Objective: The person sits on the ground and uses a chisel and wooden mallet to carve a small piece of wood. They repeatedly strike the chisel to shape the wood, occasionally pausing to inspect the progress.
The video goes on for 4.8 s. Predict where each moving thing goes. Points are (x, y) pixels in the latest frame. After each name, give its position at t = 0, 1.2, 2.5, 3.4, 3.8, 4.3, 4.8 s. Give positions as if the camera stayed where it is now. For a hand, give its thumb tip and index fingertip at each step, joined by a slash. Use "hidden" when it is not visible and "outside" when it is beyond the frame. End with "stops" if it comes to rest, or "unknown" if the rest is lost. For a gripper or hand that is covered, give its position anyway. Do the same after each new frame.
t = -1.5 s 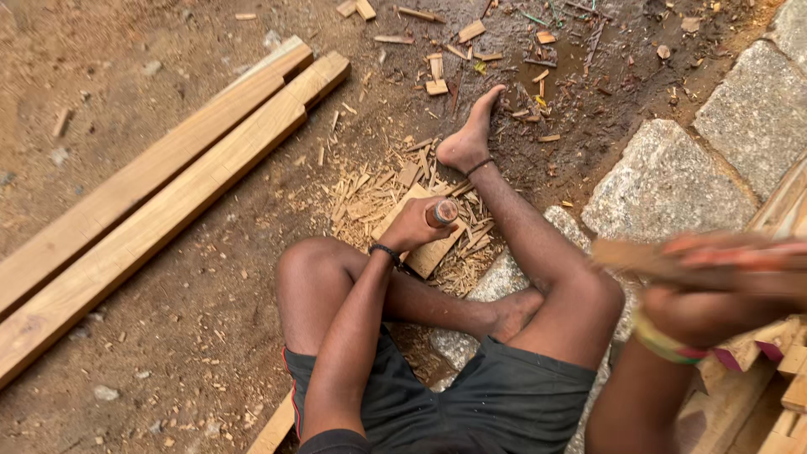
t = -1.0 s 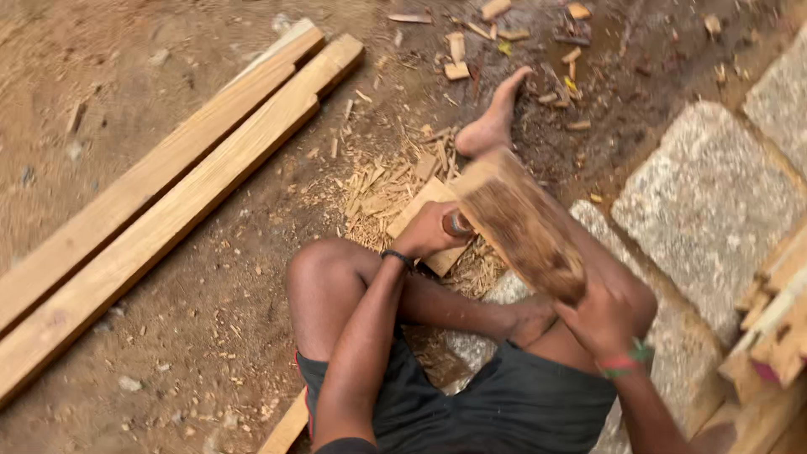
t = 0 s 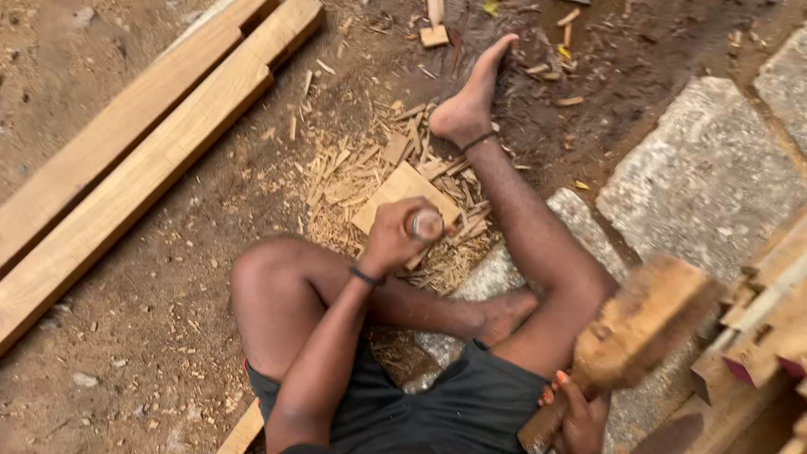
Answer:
wooden mallet: (637, 330) (652, 347) (586, 204) outside (493, 251) (621, 354) (636, 351)
narrow chisel with brown handle and green collar: (424, 226) (358, 236) (443, 231) (430, 248) (429, 240) (427, 229) (455, 224)
left hand: (448, 231)/(433, 218) (390, 244)/(385, 237) (464, 257)/(459, 235) (451, 272)/(442, 255) (453, 278)/(453, 238) (463, 235)/(418, 200) (461, 249)/(452, 203)
right hand: (562, 378)/(577, 367) (491, 145)/(509, 140) (568, 327)/(595, 316) (695, 286)/(743, 272) (548, 324)/(579, 289) (578, 417)/(586, 418) (591, 413)/(596, 420)

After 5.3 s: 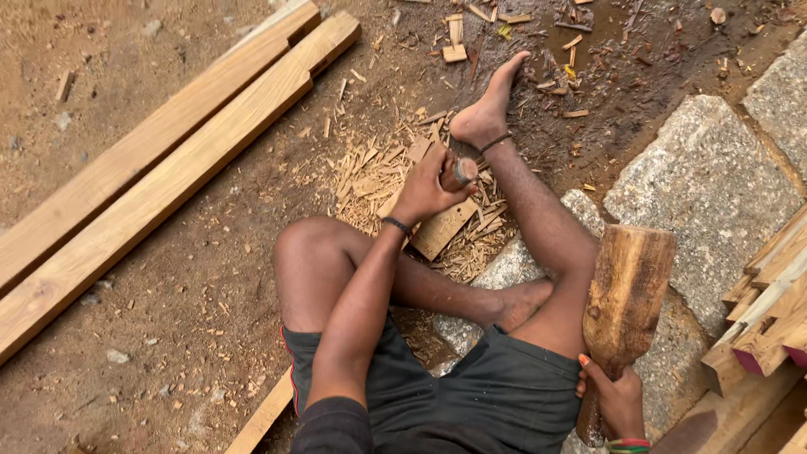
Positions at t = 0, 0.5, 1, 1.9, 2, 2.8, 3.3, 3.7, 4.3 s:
wooden mallet: (624, 306) (624, 307) (610, 313) (614, 303) (607, 300) (605, 300) (662, 264) (536, 206) (538, 191)
narrow chisel with brown handle and green collar: (459, 174) (420, 159) (430, 176) (489, 175) (484, 163) (465, 144) (480, 165) (462, 175) (475, 182)
left hand: (475, 191)/(448, 167) (449, 159)/(421, 143) (459, 195)/(448, 188) (500, 195)/(489, 178) (500, 186)/(494, 167) (491, 167)/(487, 145) (496, 192)/(489, 174) (490, 203)/(495, 176) (493, 202)/(496, 179)
right hand: (583, 357)/(587, 362) (583, 360)/(585, 364) (585, 374)/(588, 379) (584, 362)/(591, 367) (581, 360)/(589, 364) (579, 358)/(589, 362) (588, 332)/(602, 332) (547, 274)/(580, 262) (546, 268)/(573, 248)

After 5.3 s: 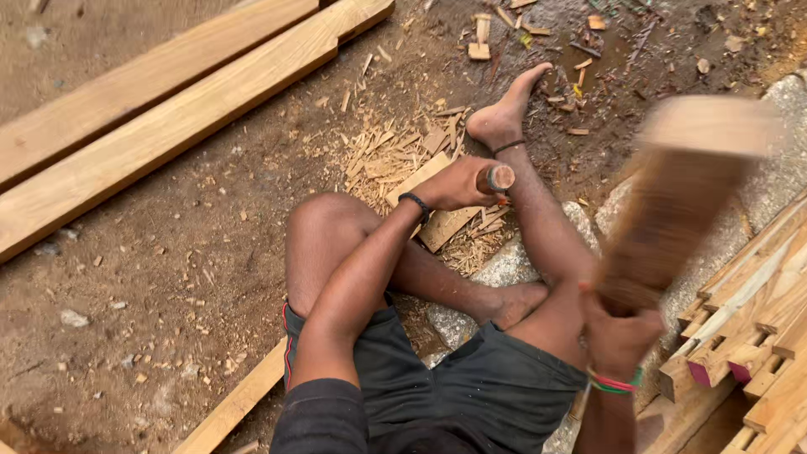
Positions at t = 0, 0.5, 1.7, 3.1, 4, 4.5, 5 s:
wooden mallet: (668, 214) (543, 199) (705, 210) (561, 264) (472, 211) (468, 217) (468, 217)
narrow chisel with brown handle and green collar: (493, 179) (484, 185) (488, 175) (466, 174) (413, 136) (363, 138) (355, 142)
wide chisel with pale wooden handle: (579, 404) (579, 404) (579, 404) (579, 404) (579, 404) (579, 404) (585, 382)
left hand: (503, 203)/(504, 182) (504, 204)/(506, 183) (496, 200)/(500, 176) (487, 198)/(475, 187) (433, 143)/(422, 125) (402, 134)/(385, 106) outside
right hand: (583, 281)/(614, 275) (561, 271)/(590, 257) (603, 254)/(621, 258) (519, 326)/(517, 326) (468, 279)/(491, 257) (616, 345)/(627, 343) (566, 387)/(575, 409)

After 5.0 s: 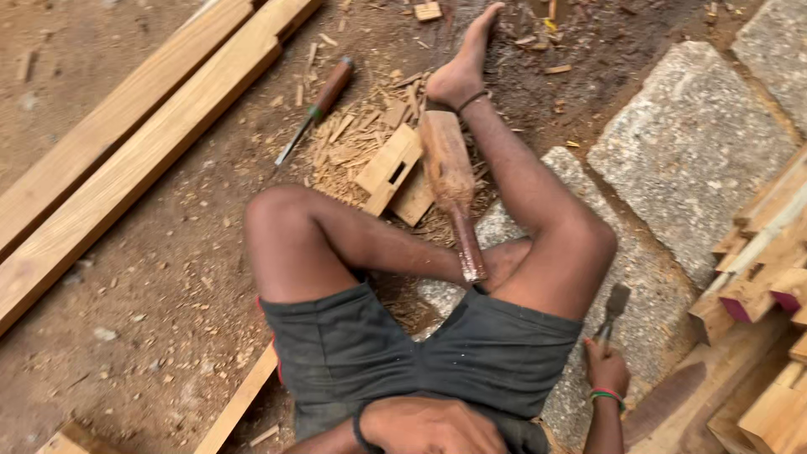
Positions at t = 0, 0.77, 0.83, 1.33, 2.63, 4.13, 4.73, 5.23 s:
wooden mallet: (450, 174) (450, 174) (450, 174) (450, 174) (459, 204) (455, 205) stops
wide chisel with pale wooden handle: (608, 324) (624, 259) (595, 252) (473, 245) (433, 176) (449, 172) (451, 185) (449, 180)
right hand: (583, 332)/(598, 353) (598, 300)/(616, 312) (579, 298)/(599, 308) (482, 273)/(506, 260) (467, 240)/(480, 241) (453, 235)/(459, 241) stops

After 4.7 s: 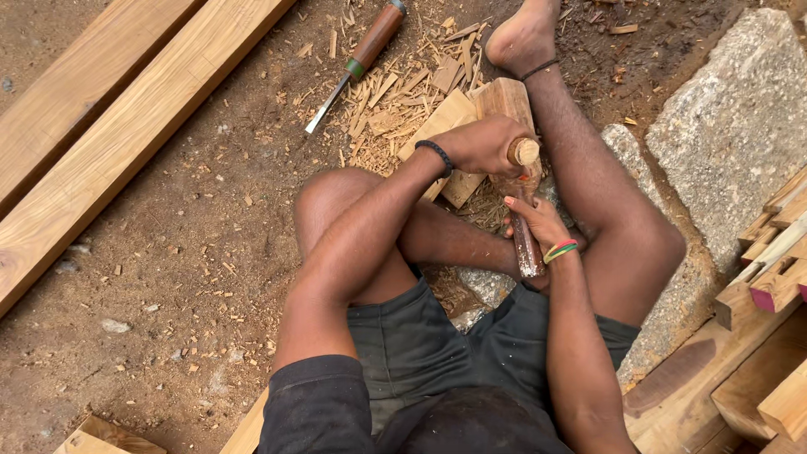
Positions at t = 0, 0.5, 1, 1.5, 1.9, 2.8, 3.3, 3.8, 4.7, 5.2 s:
wooden mallet: (514, 174) (510, 173) (511, 175) (506, 125) (511, 167) (519, 177) (699, 238) (692, 243) (674, 227) (620, 175)
wide chisel with pale wooden handle: (521, 151) (519, 145) (522, 143) (524, 165) (524, 141) (528, 149) (523, 154) (517, 145) (515, 156) (508, 140)
right hand: (507, 200)/(509, 204) (504, 199)/(507, 202) (505, 205)/(508, 207) (506, 202)/(508, 204) (507, 202)/(510, 204) (508, 216)/(510, 211) (609, 250)/(635, 247) (599, 263)/(627, 261) (574, 258)/(620, 258) (553, 251)/(600, 228)

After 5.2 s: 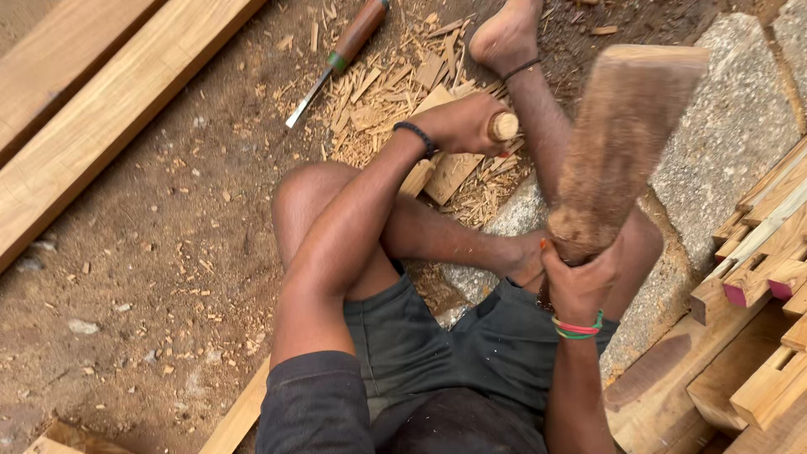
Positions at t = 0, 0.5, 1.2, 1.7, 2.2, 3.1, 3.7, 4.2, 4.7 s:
wooden mallet: (614, 161) (608, 170) (646, 159) (569, 157) (709, 145) (553, 167) (493, 161) (499, 162) (500, 164)
wide chisel with pale wooden handle: (502, 127) (508, 131) (515, 123) (510, 140) (500, 125) (464, 126) (467, 118) (489, 130) (493, 137)
left hand: (506, 157)/(509, 139) (511, 160)/(512, 137) (513, 155)/(522, 135) (507, 164)/(518, 138) (501, 156)/(504, 133) (472, 152)/(470, 136) (491, 146)/(479, 134) (504, 158)/(500, 133) (499, 157)/(504, 135)
right hand: (545, 239)/(593, 216) (544, 244)/(578, 224) (558, 242)/(595, 224) (542, 232)/(595, 206) (577, 233)/(629, 216) (541, 239)/(586, 213) (492, 222)/(494, 207) (497, 201)/(489, 201) (502, 195)/(513, 191)

